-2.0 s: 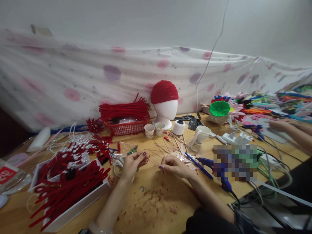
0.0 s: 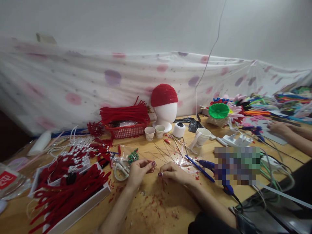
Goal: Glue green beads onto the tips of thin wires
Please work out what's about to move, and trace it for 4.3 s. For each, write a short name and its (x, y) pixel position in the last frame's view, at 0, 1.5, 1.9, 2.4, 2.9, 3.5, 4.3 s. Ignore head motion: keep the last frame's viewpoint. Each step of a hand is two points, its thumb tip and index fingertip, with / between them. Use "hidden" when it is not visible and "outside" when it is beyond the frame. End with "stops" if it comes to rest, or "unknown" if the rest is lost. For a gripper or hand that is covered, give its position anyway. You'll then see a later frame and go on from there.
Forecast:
right hand: (158, 175)/(165, 183) (157, 174)/(158, 179) (157, 175)/(160, 180) (157, 170)/(159, 178) (156, 173)/(159, 177) (157, 172)/(160, 176) (157, 172)/(162, 179)

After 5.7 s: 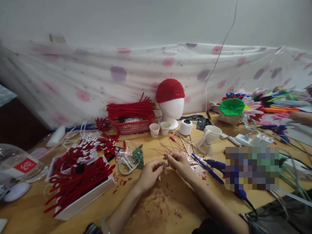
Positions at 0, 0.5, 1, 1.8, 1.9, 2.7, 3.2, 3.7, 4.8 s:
small bunch of thin wires: (164, 164) (165, 159) (165, 159) (157, 169) (157, 169) (198, 162) (218, 163) (181, 131) (188, 158)
blue hot glue gun: (230, 173) (230, 173) (230, 173) (232, 169) (246, 167) (243, 159) (240, 155) (255, 159) (239, 169)
blue pen: (208, 168) (208, 168) (208, 168) (208, 168) (208, 168) (208, 168) (208, 168) (208, 168) (187, 160)
small clear plastic bag: (196, 168) (196, 168) (196, 168) (196, 168) (196, 168) (202, 163) (204, 158) (177, 138) (165, 140)
left hand: (167, 166)/(169, 167) (163, 162)/(165, 168) (169, 160)/(170, 165) (159, 170)/(158, 174) (158, 170)/(158, 175) (201, 168)/(202, 172) (225, 166)/(223, 172) (182, 132)/(182, 135) (190, 162)/(188, 166)
right hand: (165, 155)/(167, 163) (172, 150)/(172, 156) (168, 153)/(171, 162) (227, 169)/(227, 173) (236, 168)/(237, 172) (238, 157)/(232, 163) (241, 153)/(233, 160) (239, 157)/(237, 161) (227, 169)/(225, 168)

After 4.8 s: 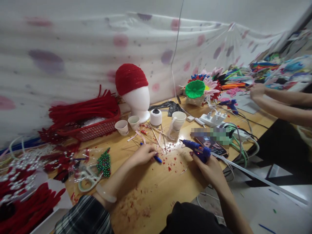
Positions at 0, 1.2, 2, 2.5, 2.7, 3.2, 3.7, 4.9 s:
small bunch of thin wires: (157, 151) (122, 174) (123, 173) (124, 174) (124, 174) (122, 175) (122, 173) (129, 175)
blue hot glue gun: (199, 151) (191, 154) stops
blue pen: (154, 155) (143, 147) (146, 131) (146, 132) (146, 130) (149, 134) stops
left hand: (159, 154)/(158, 158) (122, 178)/(125, 182) (124, 179)/(126, 181) (125, 179)/(126, 182) (124, 179)/(126, 182) (124, 179)/(126, 181) (123, 178)/(125, 181) (124, 180)/(128, 185)
right hand: (190, 152)/(190, 151) (152, 149)/(152, 145) (150, 141)/(152, 138) (147, 142)/(149, 139) (144, 143)/(147, 140) (137, 152)/(141, 149) (138, 146)/(142, 142) (186, 185)/(196, 195)

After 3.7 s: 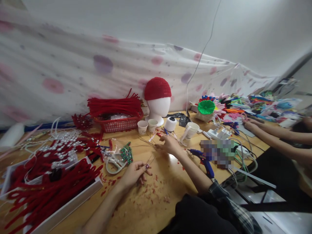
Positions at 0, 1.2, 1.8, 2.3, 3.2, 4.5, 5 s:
small bunch of thin wires: (149, 162) (154, 165) (160, 162) (162, 159) (173, 155) (173, 154) hidden
left hand: (152, 165)/(149, 170) (151, 168)/(151, 173) (162, 163)/(165, 170) (162, 164)/(166, 167) (110, 151)/(117, 148) (123, 154)/(127, 151) (125, 158)/(130, 148)
right hand: (157, 144)/(159, 142) (202, 180)/(210, 190) (155, 166)/(148, 163) (160, 159)/(152, 163) (173, 155)/(166, 159) (175, 154)/(172, 160) unknown

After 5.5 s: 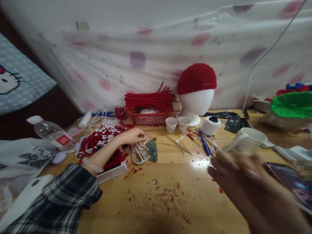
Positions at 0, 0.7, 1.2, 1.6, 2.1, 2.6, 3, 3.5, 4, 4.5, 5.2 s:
small bunch of thin wires: hidden (186, 155) (180, 166) (179, 170) (176, 170) (173, 173) (173, 174) (173, 174) (175, 176) (175, 181) (175, 180)
left hand: (143, 140)/(147, 140) (151, 157)/(154, 155) (182, 184)/(183, 181) (180, 181)/(184, 179) (175, 173)/(180, 173) (178, 179)/(178, 183) (176, 179)/(177, 184) (173, 178)/(175, 185) (179, 184)/(178, 189) (179, 189)/(181, 193) (179, 187)/(180, 191)
right hand: (237, 161)/(231, 170) (183, 155)/(176, 157) (179, 163)/(171, 163) (181, 164)/(172, 161) (182, 163)/(181, 167) (192, 163)/(189, 168) (180, 166)/(180, 171) (180, 168)/(180, 174) (185, 166)/(183, 170) (184, 168)/(183, 174) (183, 169)/(180, 171)

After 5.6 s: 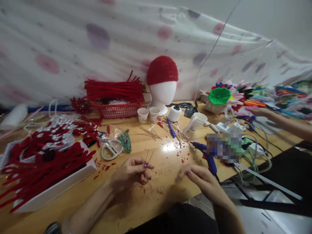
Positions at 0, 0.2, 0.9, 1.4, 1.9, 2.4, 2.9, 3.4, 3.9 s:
small bunch of thin wires: (147, 161) (148, 160) (148, 162) (150, 165) stops
blue hot glue gun: (207, 153) (207, 153) (207, 153) (207, 153) (209, 154) (196, 156) stops
smartphone with lit screen: (220, 148) (220, 148) (227, 155) (222, 163) (219, 161) (217, 158) (218, 163) (212, 163) (212, 163)
left hand: (150, 166)/(152, 169) (151, 166)/(152, 168) (151, 167)/(152, 170) (152, 169)/(153, 173) stops
right hand: (187, 175)/(182, 181) (247, 181)/(247, 175) (220, 158)/(238, 160) (216, 166)/(229, 169) (209, 162)/(212, 162) (196, 163)/(198, 168) (217, 169)/(234, 166) (225, 167)/(235, 165) (222, 157)/(232, 151)

